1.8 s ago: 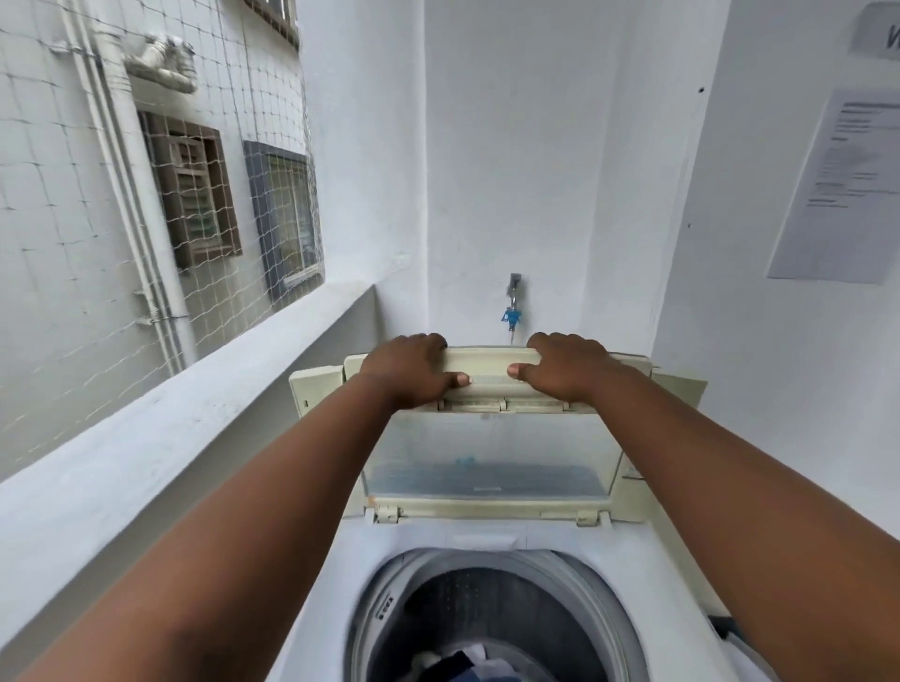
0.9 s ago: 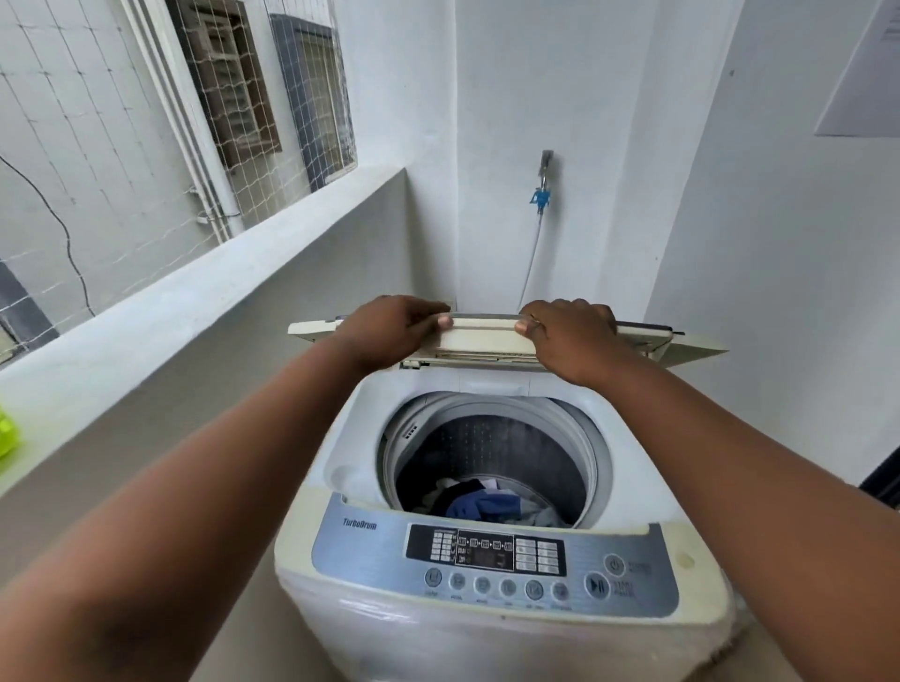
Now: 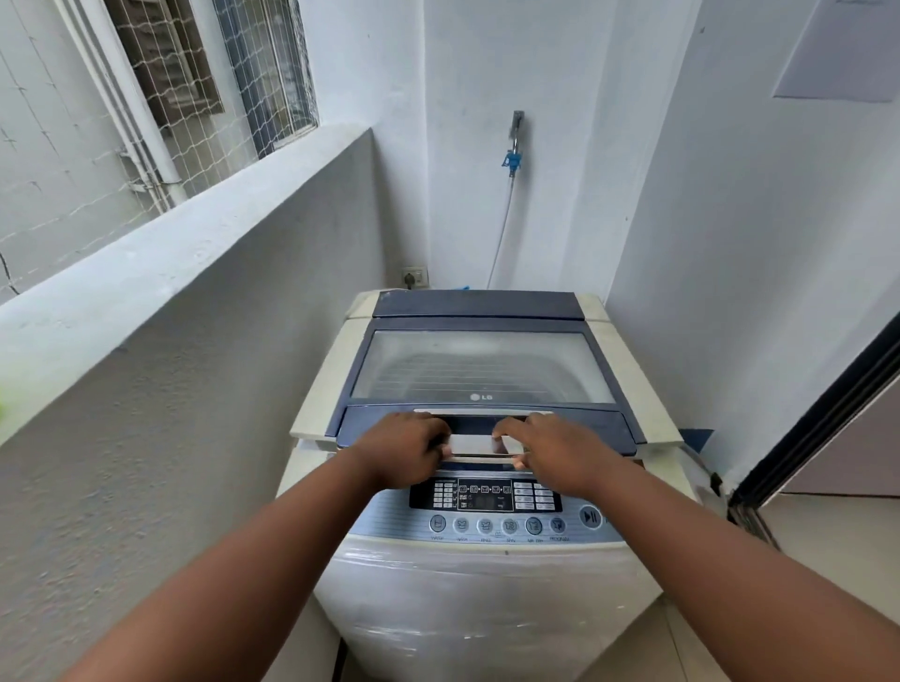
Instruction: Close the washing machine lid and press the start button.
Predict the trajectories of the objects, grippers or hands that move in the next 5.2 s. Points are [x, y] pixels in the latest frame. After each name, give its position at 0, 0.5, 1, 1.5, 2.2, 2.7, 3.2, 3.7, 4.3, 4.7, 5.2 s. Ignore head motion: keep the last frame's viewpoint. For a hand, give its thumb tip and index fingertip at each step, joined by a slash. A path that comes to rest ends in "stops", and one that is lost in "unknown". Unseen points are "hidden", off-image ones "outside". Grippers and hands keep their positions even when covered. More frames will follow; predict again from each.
left hand: [446, 447]/[441, 447] [452, 449]/[448, 452] [457, 458]/[447, 449] [454, 461]/[435, 450] [458, 565]/[410, 487] [450, 556]/[394, 477] [449, 553]/[407, 443] [448, 555]/[408, 446] [449, 541]/[408, 444] [456, 557]/[405, 460] [426, 556]/[406, 462]
right hand: [517, 456]/[499, 442] [534, 467]/[494, 447] [534, 466]/[489, 450] [504, 457]/[503, 460] [578, 551]/[601, 480] [588, 558]/[599, 486] [588, 546]/[598, 481] [589, 557]/[599, 486] [587, 560]/[599, 478] [522, 603]/[529, 523] [474, 647]/[475, 546]

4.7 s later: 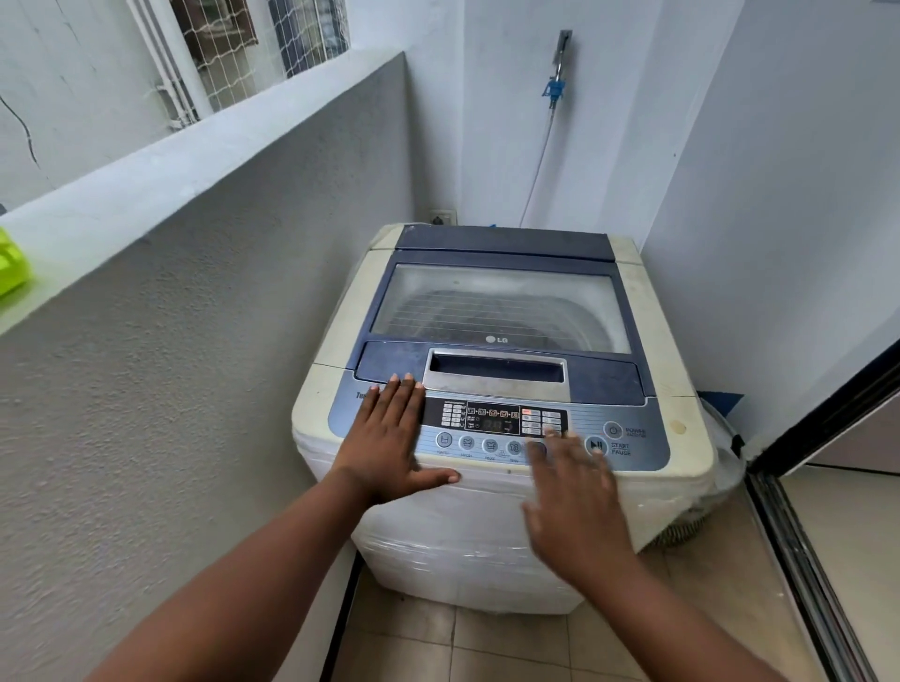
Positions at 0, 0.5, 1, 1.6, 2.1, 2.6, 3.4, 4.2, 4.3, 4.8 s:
left hand: [459, 469]/[417, 381] [431, 468]/[418, 383] [428, 470]/[414, 383] [432, 469]/[414, 385] [432, 469]/[414, 387] [431, 469]/[413, 384] [431, 469]/[414, 386] [432, 469]/[413, 388] [432, 470]/[413, 390] [435, 470]/[413, 399]
right hand: [520, 517]/[533, 446] [471, 552]/[479, 465] [463, 459]/[466, 432] [509, 523]/[510, 444] [616, 468]/[612, 423] [632, 512]/[606, 457] [636, 495]/[608, 459] [652, 526]/[615, 468] [650, 532]/[613, 474] [632, 468]/[592, 422]

